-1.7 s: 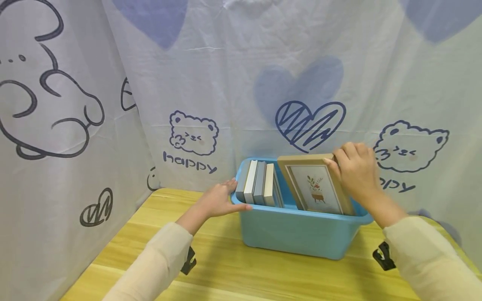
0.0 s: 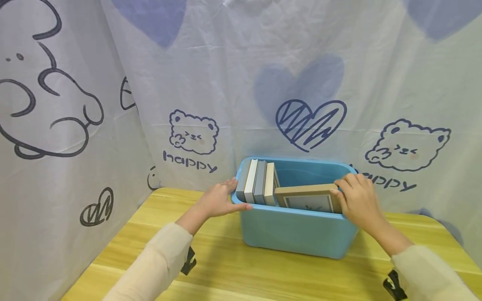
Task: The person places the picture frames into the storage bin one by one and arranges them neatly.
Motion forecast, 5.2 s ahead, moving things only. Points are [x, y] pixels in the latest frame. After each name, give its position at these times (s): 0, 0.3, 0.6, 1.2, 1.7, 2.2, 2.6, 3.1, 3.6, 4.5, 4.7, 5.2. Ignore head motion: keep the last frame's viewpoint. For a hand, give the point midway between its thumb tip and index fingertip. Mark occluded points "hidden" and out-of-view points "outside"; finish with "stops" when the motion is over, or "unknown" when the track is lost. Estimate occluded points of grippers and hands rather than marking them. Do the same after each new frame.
light brown wooden picture frame: [309, 202] [311, 202] [316, 202] [318, 203] [315, 204] [315, 203] [317, 204] [319, 201] [311, 198] [298, 190] [297, 190] [292, 188]
right hand: [327, 184] [329, 183] [335, 187] [325, 192] [315, 192] [314, 192] [315, 193] [317, 189] [308, 186] [293, 183] [292, 182] [285, 185]

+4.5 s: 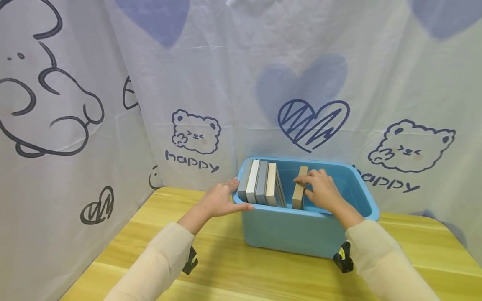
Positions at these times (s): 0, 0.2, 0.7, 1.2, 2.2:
light brown wooden picture frame: [300, 191] [299, 191] [295, 189] [293, 188] [281, 185]
right hand: [295, 183] [294, 183] [287, 186] [285, 190] [275, 189]

